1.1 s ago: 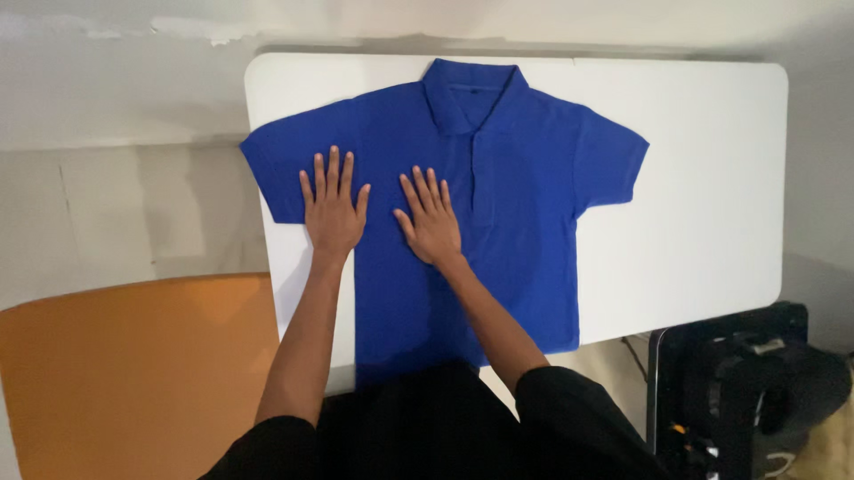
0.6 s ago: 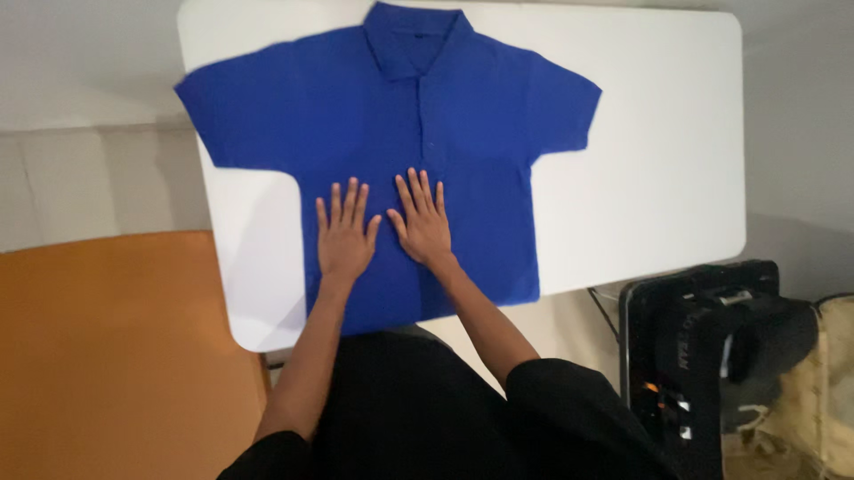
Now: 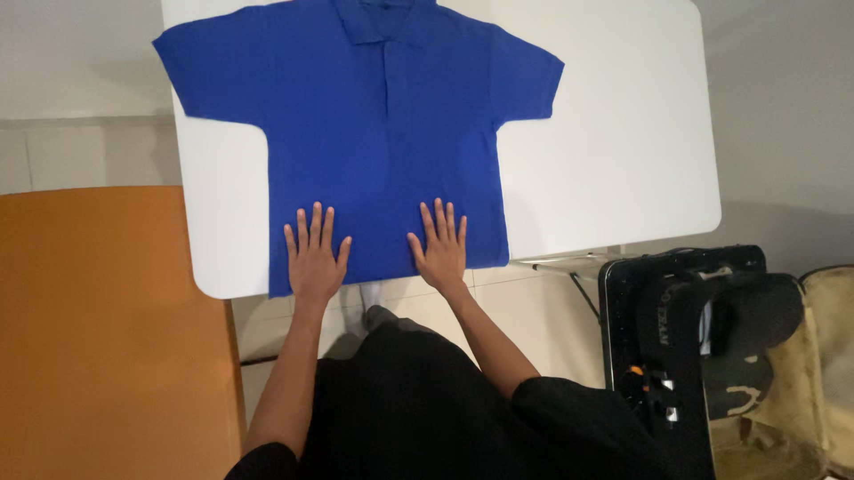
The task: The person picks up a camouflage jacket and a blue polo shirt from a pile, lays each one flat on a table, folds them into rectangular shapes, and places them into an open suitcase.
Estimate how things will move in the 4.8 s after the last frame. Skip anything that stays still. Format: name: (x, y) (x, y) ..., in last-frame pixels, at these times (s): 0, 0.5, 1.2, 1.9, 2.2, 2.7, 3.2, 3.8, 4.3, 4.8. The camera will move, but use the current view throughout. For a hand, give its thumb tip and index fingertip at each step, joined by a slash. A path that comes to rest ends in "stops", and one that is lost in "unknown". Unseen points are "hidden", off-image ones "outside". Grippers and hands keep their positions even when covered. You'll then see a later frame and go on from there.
blue polo shirt: (383, 133) (383, 133) (383, 133) (383, 133) (383, 133) (383, 133) (380, 144) (382, 147) (347, 159) (362, 154)
left hand: (348, 239)/(328, 208) (342, 276)/(322, 249) (389, 255)/(376, 227) (420, 281)/(391, 257) (438, 282)/(409, 260) (508, 247)/(470, 226) (499, 246)/(485, 238) (480, 235)/(464, 241) (433, 264)/(417, 270) (390, 275)/(382, 272)
right hand: (411, 236)/(425, 205) (427, 277)/(442, 247) (449, 252)/(461, 222) (477, 288)/(484, 257) (487, 279)/(493, 252) (504, 225)/(509, 192) (508, 217)/(505, 183) (493, 194)/(488, 161) (469, 146)/(472, 134) (442, 112)/(444, 105)

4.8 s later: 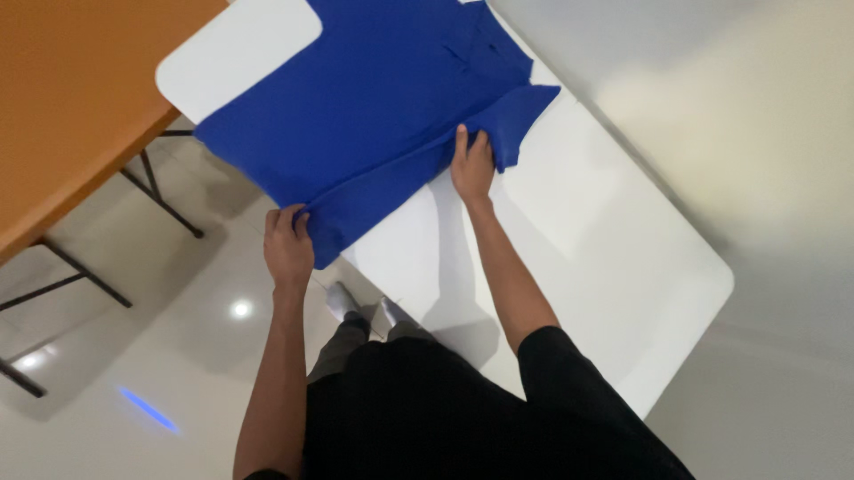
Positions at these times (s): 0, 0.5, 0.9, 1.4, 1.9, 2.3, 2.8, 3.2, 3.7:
blue polo shirt: (380, 120) (379, 134) (385, 150) (385, 153) (360, 122) (339, 120) (347, 108) (341, 108) (347, 104)
left hand: (303, 213)/(300, 206) (284, 199)/(280, 194) (257, 183)/(248, 183) (243, 179)/(228, 181) (305, 247)/(313, 250) (307, 261)/(306, 262) (280, 214)/(283, 220) (223, 157)/(201, 145) (220, 164)/(205, 147)
right hand: (461, 127)/(470, 130) (440, 95)/(449, 98) (419, 83)/(427, 92) (401, 80)/(418, 83) (353, 130)/(379, 107) (324, 200)/(341, 169) (311, 215)/(330, 183) (315, 212)/(338, 194) (332, 209)/(364, 194)

